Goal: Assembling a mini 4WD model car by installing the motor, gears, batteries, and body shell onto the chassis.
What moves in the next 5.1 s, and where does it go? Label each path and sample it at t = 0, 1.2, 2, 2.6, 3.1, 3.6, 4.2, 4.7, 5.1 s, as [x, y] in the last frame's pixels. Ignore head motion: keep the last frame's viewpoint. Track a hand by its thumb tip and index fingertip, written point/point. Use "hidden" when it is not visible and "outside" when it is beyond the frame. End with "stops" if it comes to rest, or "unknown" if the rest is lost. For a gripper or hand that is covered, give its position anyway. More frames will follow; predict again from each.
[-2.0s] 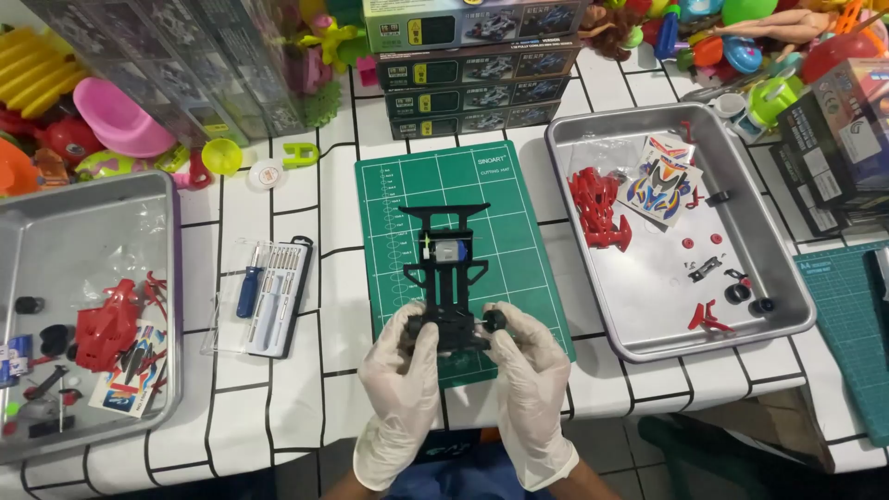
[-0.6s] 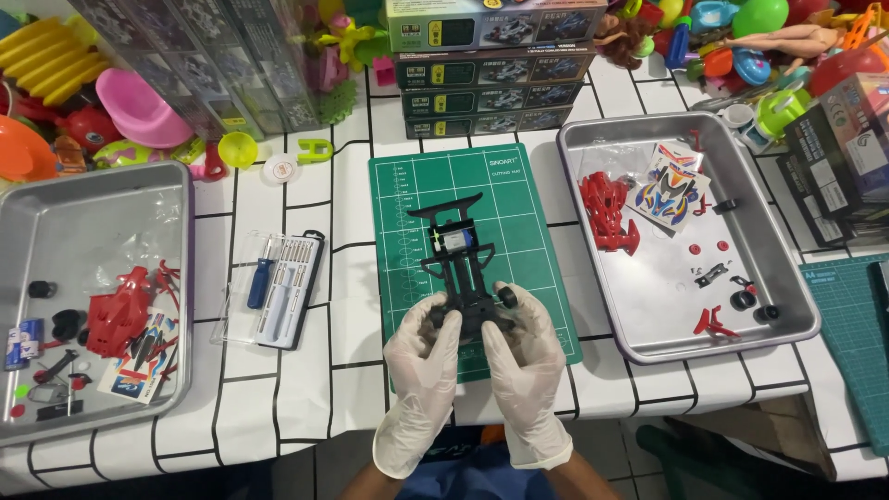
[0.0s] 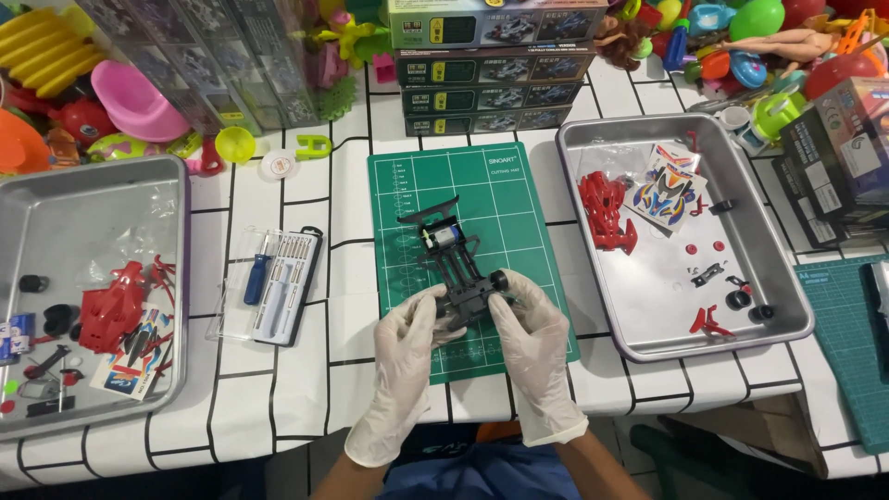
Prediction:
black car chassis with motor: [454, 267] [449, 265] [441, 306] [428, 304] [435, 318] [436, 336] stops
left hand: [431, 299]/[447, 287] [447, 271]/[466, 283] [457, 336]/[433, 386] [448, 326]/[420, 375] [462, 345]/[435, 395] [453, 367]/[425, 400] [460, 370]/[423, 412] stops
right hand: [493, 297]/[497, 272] [445, 323]/[493, 260] [457, 379]/[490, 287] [451, 375]/[518, 274] [462, 364]/[520, 281] [515, 314]/[502, 312] [510, 326]/[501, 312] [507, 329]/[499, 312] [485, 365]/[492, 314]

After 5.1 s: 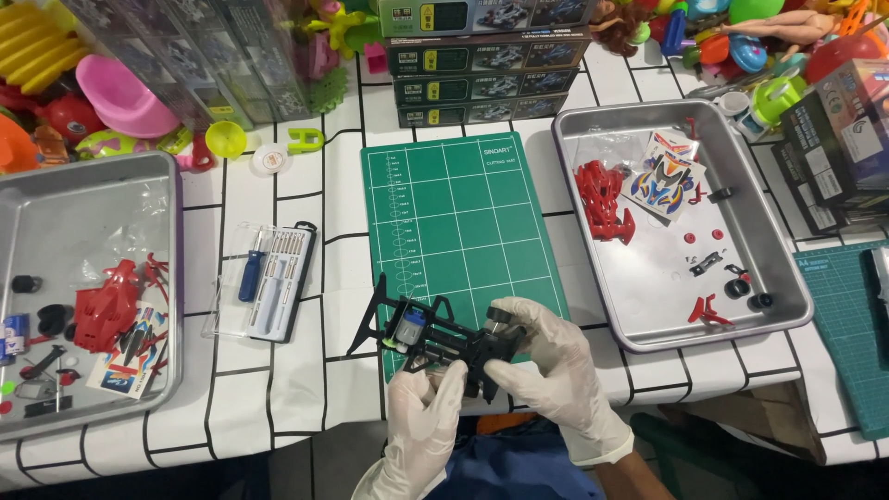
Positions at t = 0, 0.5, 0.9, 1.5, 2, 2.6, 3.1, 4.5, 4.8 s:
black car chassis with motor: [438, 335] [434, 333] [436, 332] [437, 330] [438, 333] [440, 336] [441, 342] [438, 360] [440, 364]
left hand: [462, 363]/[426, 414] [458, 361]/[414, 409] [461, 356]/[423, 406] [462, 354]/[424, 405] [464, 359]/[427, 410] [469, 362]/[434, 415] [469, 368]/[433, 418] [470, 386]/[435, 428] [475, 393]/[467, 424]
right hand: [488, 360]/[495, 309] [468, 404]/[502, 303] [459, 388]/[518, 305] [466, 383]/[493, 300] [471, 382]/[497, 300] [472, 383]/[499, 307] [470, 395]/[498, 318] [475, 420]/[489, 323] [474, 418]/[489, 326]

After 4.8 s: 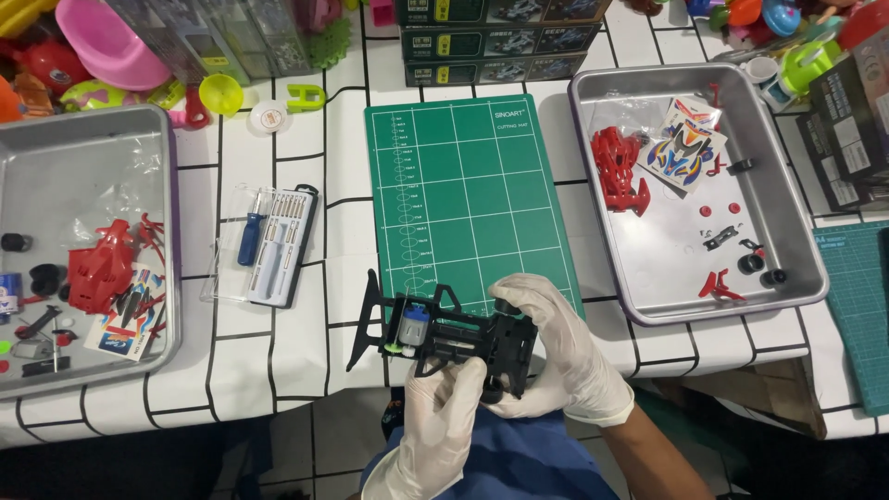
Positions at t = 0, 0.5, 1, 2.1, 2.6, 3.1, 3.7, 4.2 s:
black car chassis with motor: [444, 333] [440, 335] [446, 340] [440, 348] [436, 355] [435, 362] [420, 391] [421, 400]
left hand: [480, 364]/[471, 393] [473, 363]/[469, 406] [483, 380]/[469, 385] [479, 371]/[499, 371] [471, 383]/[438, 412] [440, 387]/[434, 411] [428, 416]/[438, 409] [434, 420]/[449, 424]
right hand: [479, 388]/[499, 295] [479, 398]/[500, 300] [484, 398]/[507, 302] [484, 397]/[506, 313] [482, 399]/[498, 318] [484, 401]/[515, 327] [468, 438]/[479, 349] [473, 446]/[485, 357]

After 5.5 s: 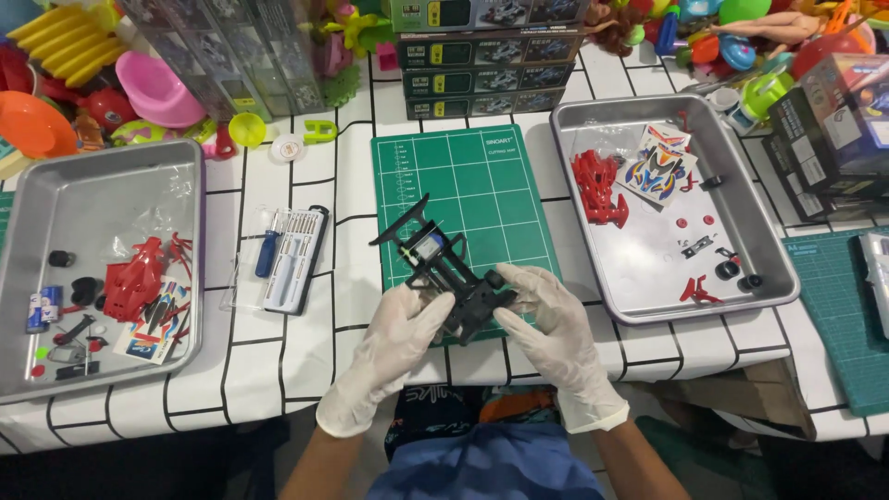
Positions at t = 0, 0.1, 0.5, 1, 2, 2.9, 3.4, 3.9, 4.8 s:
black car chassis with motor: [444, 271] [453, 255] [455, 247] [463, 243] [445, 252] [450, 260] [441, 261] stops
black wheel hub: [711, 182] [711, 182] [711, 182] [711, 182] hidden hidden [705, 207] [708, 204] [547, 349]
left hand: [471, 302]/[450, 332] [459, 275]/[451, 292] [437, 269]/[409, 236] [457, 290]/[434, 233] [435, 272]/[425, 217] [433, 278]/[429, 218] [443, 305]/[426, 217] [469, 314]/[465, 234] [559, 356]/[563, 339]
right hand: [499, 310]/[505, 268] [499, 300]/[506, 265] [499, 309]/[498, 287] [778, 272]/[771, 252] [709, 216]/[696, 194] [713, 194]/[688, 181] [731, 219]/[718, 197] [705, 214]/[709, 189] [628, 361]/[630, 326]

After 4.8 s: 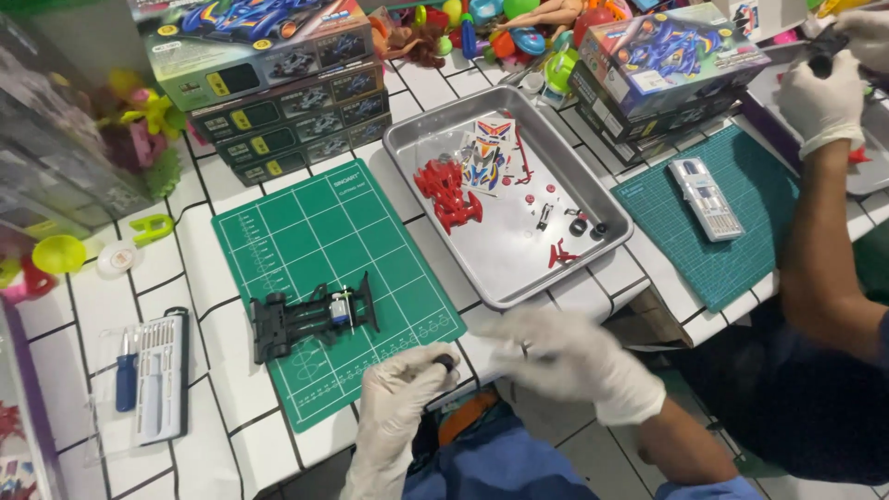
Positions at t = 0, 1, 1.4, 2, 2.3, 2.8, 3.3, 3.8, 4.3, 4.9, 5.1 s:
black wheel hub: [443, 364] [417, 418] [430, 410] [429, 415] [431, 446] [431, 435] [505, 256] [507, 247] stops
black rubber tire: [578, 226] [427, 423] [436, 412] [431, 416] [429, 447] [430, 435] [505, 256] [507, 247] stops
left hand: [447, 371]/[450, 351] [425, 434]/[414, 412] [422, 434]/[408, 424] [443, 440]/[410, 406] [421, 450]/[399, 434] [421, 457]/[401, 449] [359, 392]/[307, 338] [343, 451]/[324, 399] [388, 421]/[372, 384] [492, 380]/[478, 358] [450, 390]/[435, 369]
right hand: [503, 352]/[489, 322] [427, 420]/[429, 405] [443, 422]/[455, 402] [425, 435]/[430, 412] [427, 456]/[417, 408] [422, 437]/[418, 426] [507, 260]/[496, 250] [462, 157]/[430, 153] [480, 164]/[482, 161] [478, 380]/[482, 377] [528, 300]/[512, 294]

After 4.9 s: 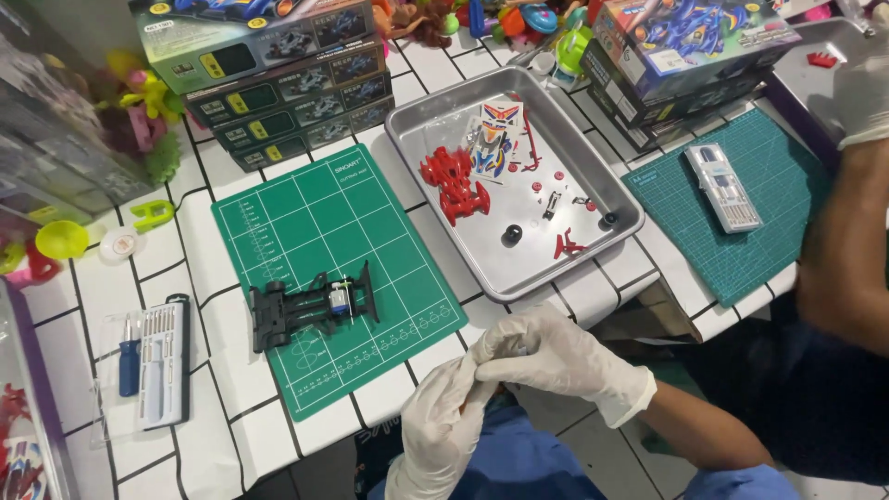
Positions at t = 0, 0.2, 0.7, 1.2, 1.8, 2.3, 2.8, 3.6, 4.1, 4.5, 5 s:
black wheel hub: hidden [429, 371] [369, 391] [403, 407] [407, 433] [400, 451] [397, 431] [454, 278] [378, 259] [347, 245] [331, 264]
black rubber tire: [608, 221] [608, 221] [590, 209] [414, 420] [414, 432] [401, 451] [398, 430] [454, 278] [379, 259] [347, 245] [331, 264]
left hand: [492, 373]/[479, 351] [450, 382]/[434, 360] [372, 406]/[378, 368] [411, 425]/[402, 387] [419, 454]/[413, 416] [393, 456]/[376, 433] [388, 431]/[382, 432] [343, 343]/[322, 269] [359, 343]/[335, 277] [360, 331]/[329, 279] [361, 324]/[329, 275]
right hand: [478, 374]/[481, 370] [532, 291]/[516, 285] [591, 225]/[588, 216] [410, 429]/[417, 411] [417, 453]/[417, 390] [402, 466]/[403, 429] [398, 436]/[394, 416] [462, 281]/[454, 257] [380, 261]/[374, 246] [349, 248]/[344, 234] [332, 264]/[329, 254]

